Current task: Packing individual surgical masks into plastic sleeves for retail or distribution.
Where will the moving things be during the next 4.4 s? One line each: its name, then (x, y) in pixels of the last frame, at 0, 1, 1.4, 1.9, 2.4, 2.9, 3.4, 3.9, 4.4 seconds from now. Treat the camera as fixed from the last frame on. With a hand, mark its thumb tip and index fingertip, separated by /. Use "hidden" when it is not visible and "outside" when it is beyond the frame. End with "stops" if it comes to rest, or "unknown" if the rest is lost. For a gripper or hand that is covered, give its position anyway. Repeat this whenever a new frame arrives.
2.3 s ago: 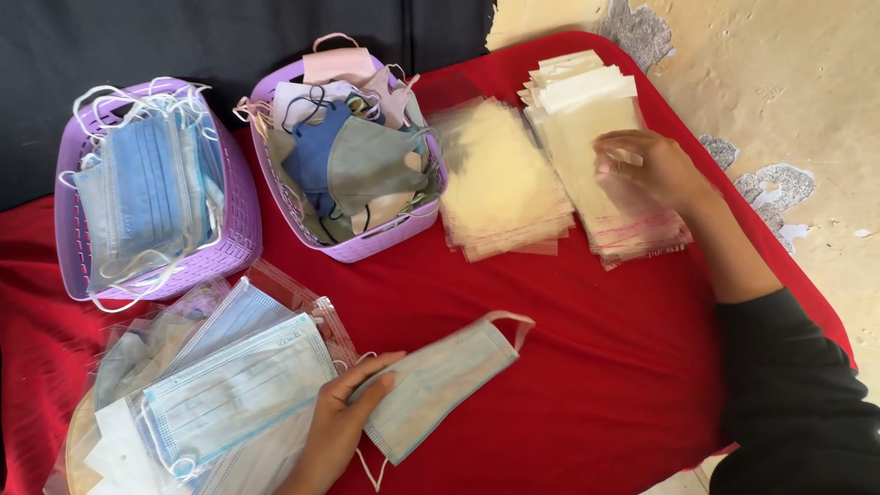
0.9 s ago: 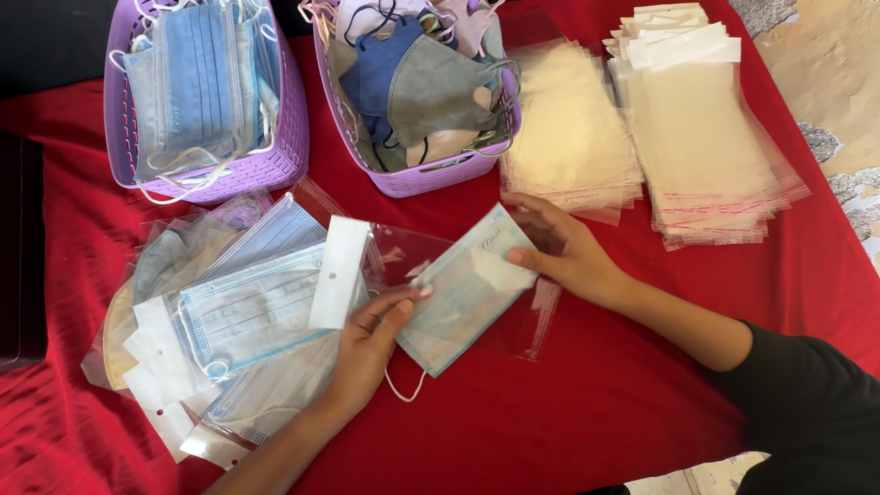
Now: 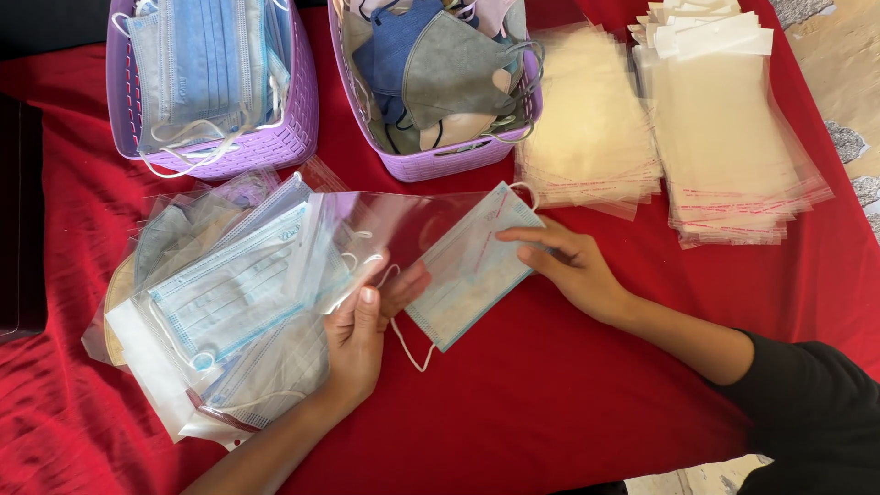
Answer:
light blue surgical mask: (473, 267) (461, 292) (461, 292) (473, 276) (474, 287) (474, 292) (466, 297) (483, 298) (546, 268)
clear plastic sleeve with white header: (392, 254) (421, 275) (405, 272) (402, 270) (407, 267) (409, 263) (201, 206) (375, 237) (360, 239)
left hand: (368, 291)/(382, 251) (445, 308)/(446, 286) (425, 296)/(426, 295) (417, 296)/(414, 292) (414, 293)/(415, 290) (416, 295)/(406, 247) (213, 264)/(140, 211) (399, 293)/(416, 259) (377, 273)/(381, 237)
right hand: (522, 250)/(505, 233) (495, 295)/(488, 287) (496, 291)/(489, 280) (520, 234)/(513, 206) (526, 240)/(526, 229) (510, 245)/(498, 240) (512, 259)/(497, 212) (518, 255)/(505, 252) (574, 208)/(559, 198)

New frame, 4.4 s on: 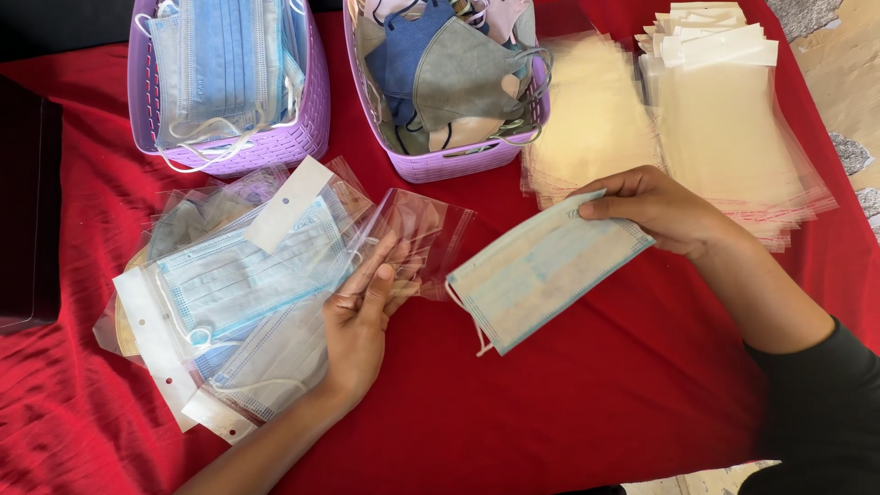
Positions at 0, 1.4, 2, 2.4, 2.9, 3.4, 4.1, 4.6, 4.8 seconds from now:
light blue surgical mask: (550, 271) (524, 224) (502, 226) (517, 210) (516, 212) (497, 227) (477, 260) (468, 267) (465, 267)
clear plastic sleeve with white header: (369, 237) (352, 235) (353, 235) (345, 226) (351, 233) (350, 234) (351, 238) (354, 244) (362, 251)
left hand: (385, 270)/(389, 235) (368, 264)/(356, 222) (366, 268)/(356, 226) (354, 261)/(338, 217) (364, 264)/(356, 224) (363, 264)/(356, 226) (373, 272)/(358, 230) (373, 265)/(371, 222) (394, 275)/(408, 246)
right hand: (579, 211)/(564, 202) (585, 195)/(584, 176) (574, 211)/(573, 192) (597, 199)/(596, 180) (585, 206)/(585, 187) (561, 230)/(555, 217) (534, 257)/(525, 248) (528, 258)/(516, 243) (526, 258)/(513, 242)

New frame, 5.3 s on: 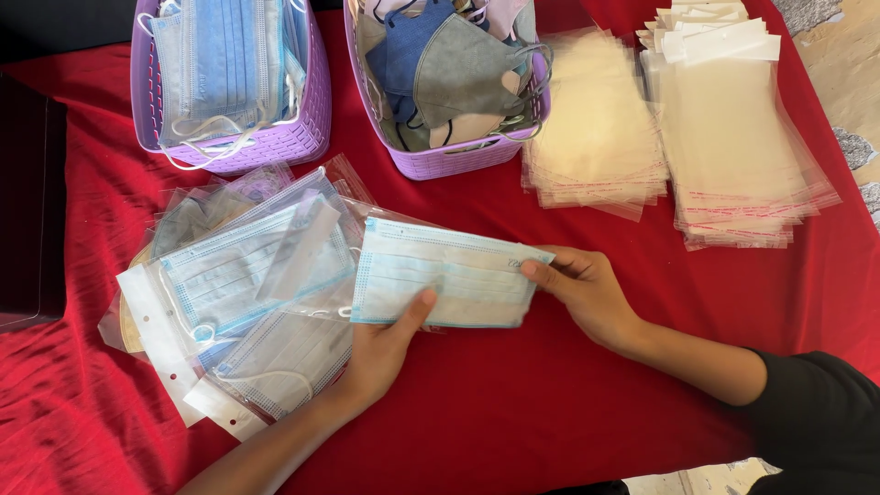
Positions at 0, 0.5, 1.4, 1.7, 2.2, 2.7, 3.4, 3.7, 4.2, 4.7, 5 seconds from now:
clear plastic sleeve with white header: (378, 267) (388, 264) (395, 264) (387, 265) (408, 269) (416, 276) (420, 262) stops
left hand: (433, 288)/(429, 259) (412, 288)/(415, 254) (366, 273)/(348, 232) (383, 279)/(310, 228) (408, 289)/(332, 227) (421, 303)/(399, 248) (387, 280)/(373, 232) (387, 281)/(351, 227) (442, 308)/(450, 268) (428, 302)/(434, 267) (415, 294)/(421, 257)
right hand: (521, 263)/(510, 251) (510, 270)/(501, 254) (510, 275)/(499, 260) (509, 273)/(495, 261) (508, 272)/(496, 260) (502, 283)/(490, 274) (513, 266)/(502, 251) (509, 276)/(498, 254) (513, 284)/(494, 267) (521, 277)/(503, 260) (518, 276)/(507, 261)

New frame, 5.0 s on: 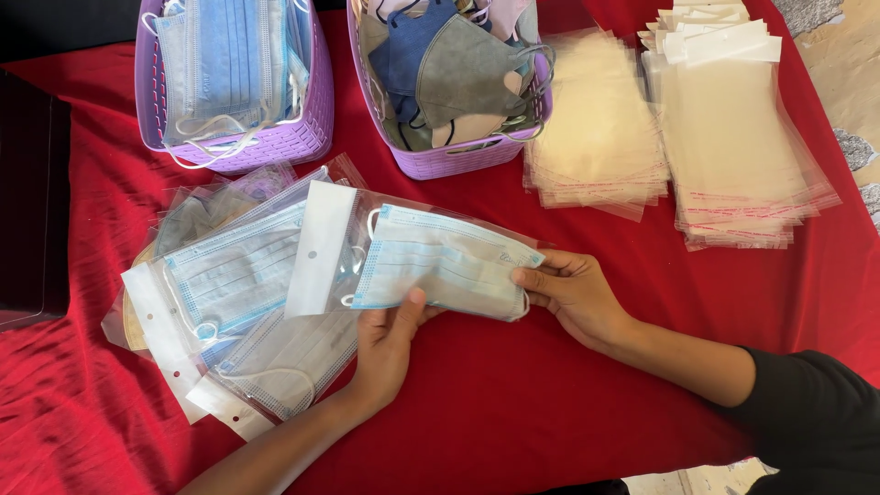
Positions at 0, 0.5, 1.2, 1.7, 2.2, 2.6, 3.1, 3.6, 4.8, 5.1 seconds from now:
light blue surgical mask: (447, 263) (440, 260) (433, 246) (429, 249) (411, 245) (438, 257) (467, 236) (387, 263) (282, 240) (288, 236)
clear plastic sleeve with white header: (417, 258) (418, 252) (414, 242) (410, 245) (386, 245) (413, 255) (452, 233) (370, 265) (270, 245) (277, 240)
left hand: (416, 292)/(422, 256) (451, 308)/(455, 294) (426, 292)/(434, 279) (428, 293)/(437, 272) (417, 289)/(424, 270) (443, 302)/(451, 284) (460, 340)/(493, 337) (425, 307)/(442, 291) (391, 311)/(385, 260) (427, 312)/(430, 270)
right hand: (519, 275)/(508, 261) (515, 274)/(506, 251) (533, 274)/(512, 240) (536, 270)/(522, 253) (531, 263)/(515, 237) (522, 269)/(515, 258) (537, 246)/(525, 237) (510, 294)/(494, 245) (481, 359)/(459, 300) (482, 356)/(459, 299)

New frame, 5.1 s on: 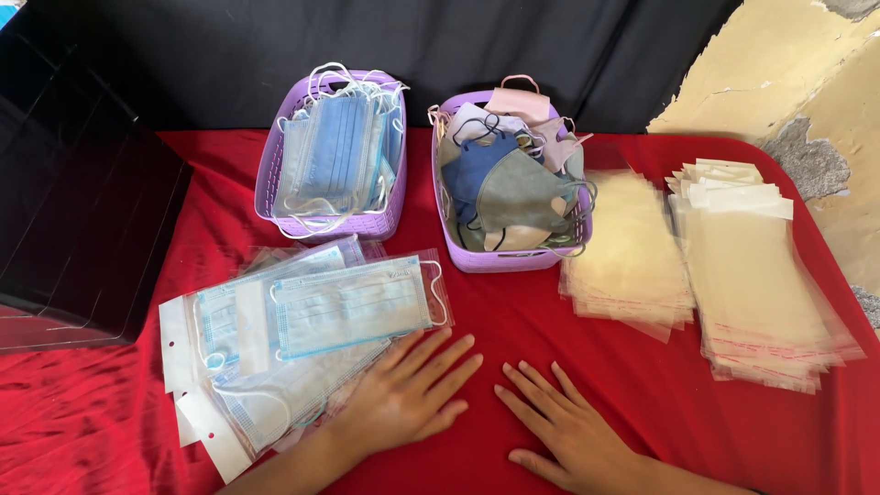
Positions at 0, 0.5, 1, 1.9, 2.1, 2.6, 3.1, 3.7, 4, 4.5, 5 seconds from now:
blue surgical mask with white back: (335, 143) (335, 143) (336, 138) (420, 196) (515, 309) (521, 355) (508, 378) (536, 383) (561, 401) (595, 387) (513, 320)
clear plastic sleeve with white header: (753, 278) (753, 278) (753, 278) (753, 278) (753, 278) (753, 278) (761, 277) (727, 279) (667, 330) (520, 349) (479, 315)
left hand: (468, 399)/(479, 359) (356, 163)/(346, 148) (351, 204)/(344, 146) (371, 220)/(380, 222) (433, 309)/(436, 317) (481, 379)/(474, 347) (452, 359)/(452, 345) (480, 381)/(492, 360) (493, 394)/(514, 372) (517, 388)/(533, 387) (453, 321)/(462, 303)
right hand: (508, 456)/(494, 391) (513, 421)/(495, 382) (506, 424)/(497, 386) (540, 404)/(528, 351) (590, 353)/(576, 316) (605, 318)/(589, 303) (774, 295)/(775, 268) (738, 285)/(733, 272) (676, 384)/(646, 366) (532, 400)/(522, 369) (577, 316)/(569, 288)

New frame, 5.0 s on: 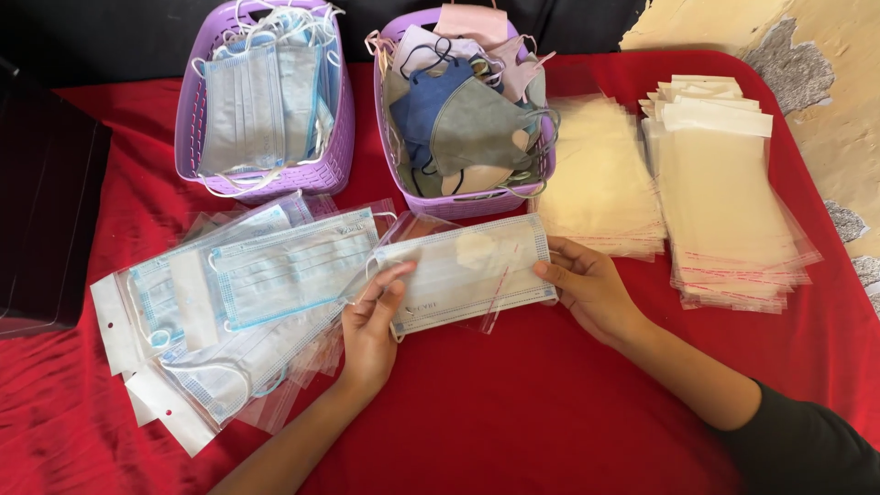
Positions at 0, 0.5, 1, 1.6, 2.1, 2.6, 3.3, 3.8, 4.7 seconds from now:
blue surgical mask with white back: (465, 274) (459, 297) (461, 305) (540, 294) (595, 233) (511, 266) (483, 277) (516, 242) (510, 249)
clear plastic sleeve with white header: (426, 272) (409, 291) (361, 279) (352, 270) (350, 269) (349, 274) (346, 274) (357, 274) (361, 270)
left hand: (398, 281)/(409, 261) (438, 302)/(433, 269) (370, 284)/(361, 275) (384, 282)/(401, 271) (391, 283)/(394, 257) (392, 283)/(397, 269) (379, 282)/(374, 245) (386, 281)/(391, 250) (394, 290)/(382, 246)
right hand: (532, 263)/(526, 234) (512, 294)/(504, 277) (513, 300)/(500, 279) (594, 273)/(572, 263) (662, 231)/(654, 205) (562, 280)/(562, 274) (530, 295)/(525, 277) (573, 270)/(572, 257) (559, 274)/(558, 254)

